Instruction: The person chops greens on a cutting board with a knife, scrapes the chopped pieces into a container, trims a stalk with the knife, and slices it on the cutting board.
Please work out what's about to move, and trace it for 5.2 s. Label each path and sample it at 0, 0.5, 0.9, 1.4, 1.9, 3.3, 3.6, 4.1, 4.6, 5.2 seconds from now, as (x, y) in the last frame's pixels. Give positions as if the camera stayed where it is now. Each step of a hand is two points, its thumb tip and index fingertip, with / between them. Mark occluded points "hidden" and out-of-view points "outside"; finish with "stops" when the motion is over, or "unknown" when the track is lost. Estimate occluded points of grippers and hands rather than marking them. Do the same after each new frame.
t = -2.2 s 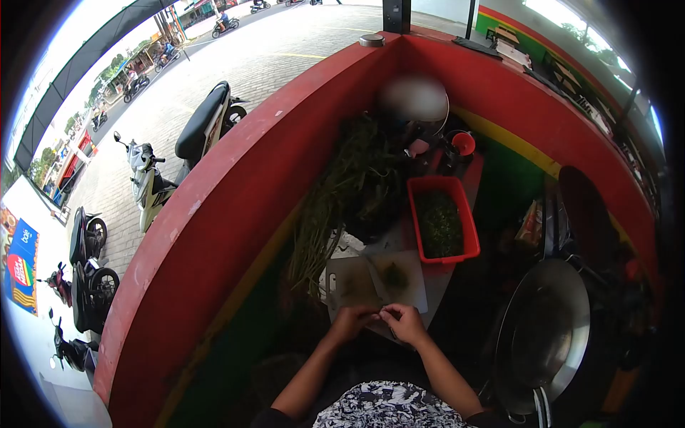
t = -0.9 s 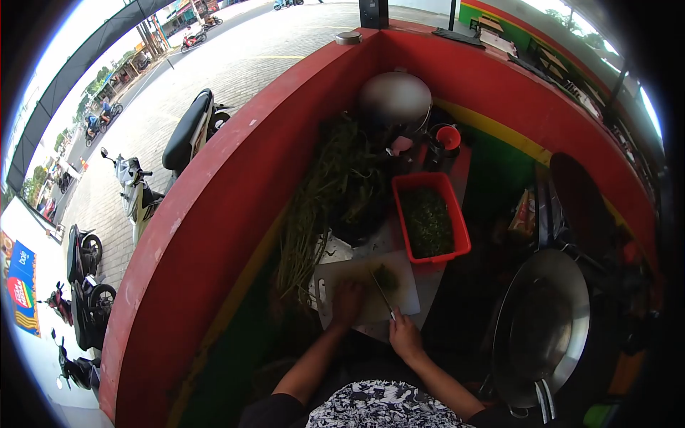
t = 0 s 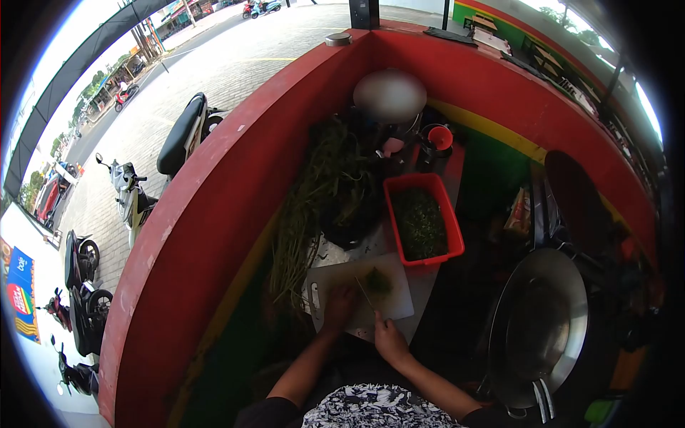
right hand: (377, 326)/(379, 309) (374, 323)/(375, 304) (375, 327)/(376, 311) (373, 327)/(373, 308) (372, 325)/(372, 305) (368, 328)/(371, 305) (370, 318)/(370, 299) (369, 317)/(367, 300) stops

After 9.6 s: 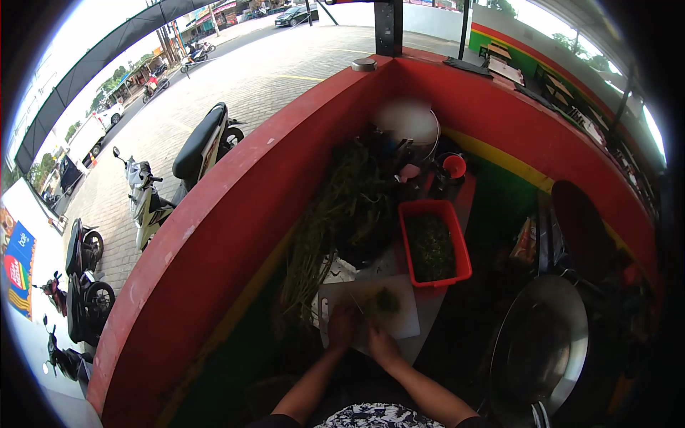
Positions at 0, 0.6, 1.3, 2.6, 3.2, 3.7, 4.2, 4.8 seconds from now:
steel kitchen knife: (362, 312) (363, 312) (369, 310) (368, 311) (366, 314) (365, 314) (365, 318) (376, 321)
left hand: (355, 312)/(356, 306) (354, 314)/(355, 308) (362, 311)/(361, 306) (360, 310)/(358, 306) (361, 314)/(360, 305) (358, 312)/(356, 307) (338, 301)/(338, 299) (346, 304)/(341, 298)
right hand: (371, 334)/(370, 316) (374, 337)/(372, 320) (376, 334)/(375, 317) (376, 335)/(376, 319) (374, 336)/(373, 319) (374, 337)/(374, 320) (377, 343)/(377, 327) (385, 345)/(388, 331)

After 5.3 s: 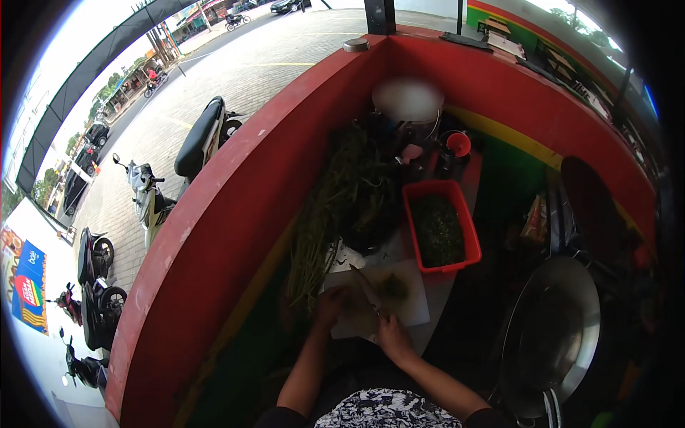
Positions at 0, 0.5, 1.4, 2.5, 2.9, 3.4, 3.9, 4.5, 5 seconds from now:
small bunch of green stalks: hidden (358, 303) (365, 312) (374, 301) (377, 300) (370, 295) (367, 302) (367, 308) (365, 322)
left hand: (346, 289)/(344, 284) (357, 304)/(358, 301) (362, 315)/(366, 315) (370, 307)/(370, 296) (376, 308)/(377, 298) (364, 291)/(370, 288) (355, 288)/(361, 285) (357, 294)/(363, 293) (370, 320)/(369, 304)
right hand: (380, 322)/(383, 309) (363, 301)/(364, 294) (368, 305)/(365, 304) (382, 297)/(382, 293) (382, 295)/(382, 292) (377, 295)/(378, 291) (369, 306)/(370, 299) (383, 302)/(383, 294) (372, 325)/(368, 319)

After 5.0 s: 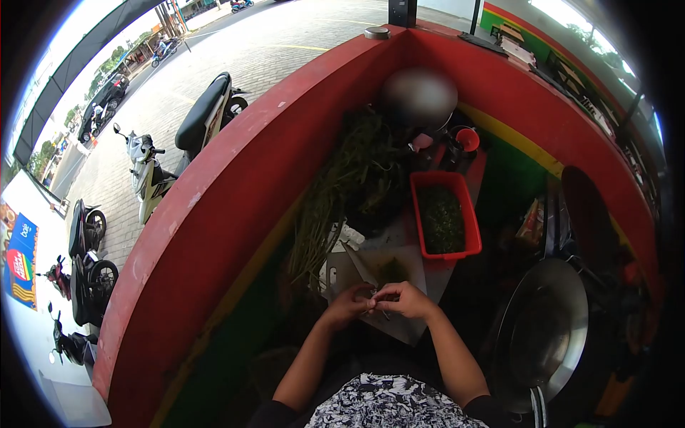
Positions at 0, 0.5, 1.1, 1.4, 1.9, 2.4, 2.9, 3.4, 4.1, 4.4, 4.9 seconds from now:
steel kitchen knife: (365, 272) (365, 272) (365, 272) (365, 272) (365, 272) (365, 272) (379, 295) (386, 294) (386, 291) (382, 293) (380, 292)
small bunch of green stalks: (369, 302) (377, 312) (378, 307) (391, 313) (389, 317) (357, 311) (365, 296) (372, 282) stops
left hand: (375, 300)/(373, 285) (376, 318)/(377, 306) (365, 312)/(364, 307) (387, 313)/(385, 297) (390, 323)/(387, 314) (362, 311)/(360, 306) (357, 287)/(357, 282) (376, 280)/(375, 273) stops
right hand: (377, 304)/(374, 299) (381, 312)/(383, 310) (389, 301)/(391, 299) (401, 305)/(404, 302) (391, 316)/(391, 315) (386, 295)/(390, 288) (389, 309)/(392, 304) (399, 325)/(403, 305) (396, 319)/(397, 298) stops

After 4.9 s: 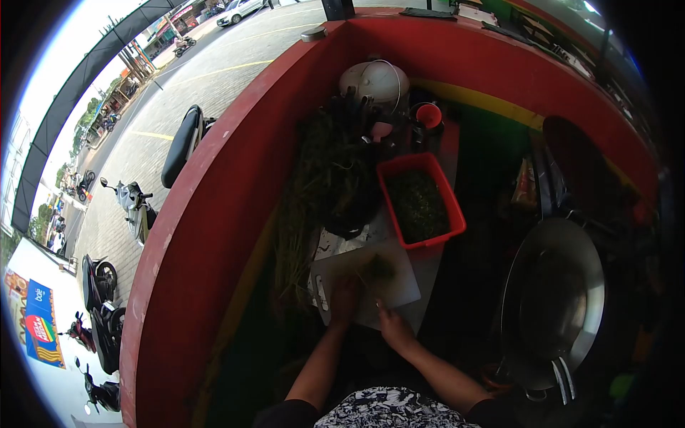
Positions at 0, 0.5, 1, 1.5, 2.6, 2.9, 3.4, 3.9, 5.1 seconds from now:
steel kitchen knife: (368, 291) (368, 290) (367, 288) (363, 287) (360, 288) (358, 286) (358, 290) (359, 293) (353, 292)
left hand: (359, 284)/(357, 276) (356, 283)/(354, 275) (357, 284)/(355, 276) (353, 282)/(351, 274) (354, 284)/(351, 275) (351, 287)/(348, 277) (347, 286)/(346, 279) (346, 289)/(346, 281) (337, 311)/(337, 300)
right hand: (385, 318)/(380, 296) (383, 316)/(379, 296) (381, 314)/(378, 293) (382, 315)/(375, 293) (380, 314)/(372, 294) (375, 310)/(367, 289) (374, 314)/(367, 292) (373, 315)/(369, 297) (371, 314)/(365, 300)

